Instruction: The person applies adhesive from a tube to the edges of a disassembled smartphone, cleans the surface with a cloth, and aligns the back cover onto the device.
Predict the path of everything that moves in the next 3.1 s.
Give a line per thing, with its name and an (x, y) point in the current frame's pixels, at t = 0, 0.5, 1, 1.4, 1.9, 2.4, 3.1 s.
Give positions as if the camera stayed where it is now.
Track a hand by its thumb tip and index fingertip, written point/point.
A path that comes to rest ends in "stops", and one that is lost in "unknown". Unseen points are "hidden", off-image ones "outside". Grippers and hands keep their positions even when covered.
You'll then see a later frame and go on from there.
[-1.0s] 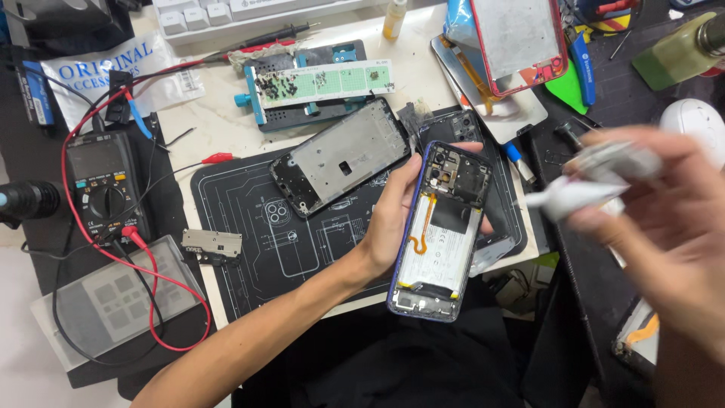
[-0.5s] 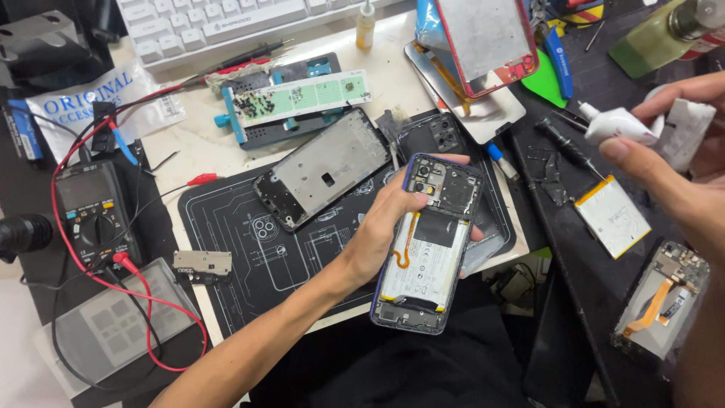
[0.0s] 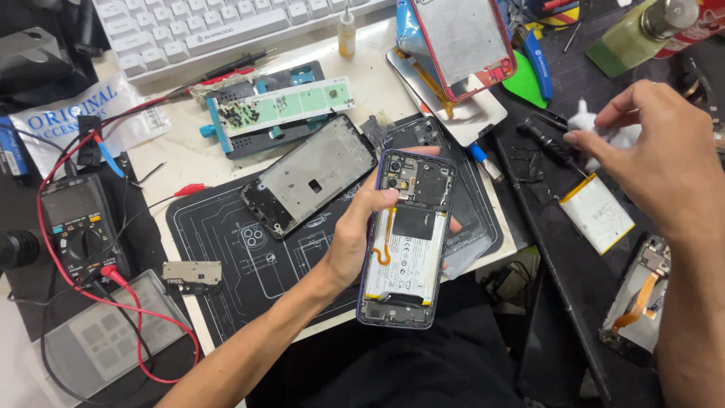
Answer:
opened smartphone with exposed battery: (406, 239) (367, 206) (355, 193) (358, 193) (363, 193) (362, 196) (349, 193)
dark phone back cover: (464, 187) (464, 187) (464, 187) (418, 192) (414, 195) (417, 197) (473, 188)
left hand: (390, 188)/(437, 152) (317, 142)/(390, 109) (302, 134)/(365, 92) (314, 144)/(369, 96) (330, 153)/(371, 99) (305, 139)/(374, 96) (344, 151)/(370, 92)
right hand: (570, 134)/(611, 121) (454, 216)/(479, 183) (413, 217)/(457, 133) (425, 224)/(439, 138) (429, 230)/(424, 144) (433, 230)/(432, 136) (497, 210)/(491, 105)

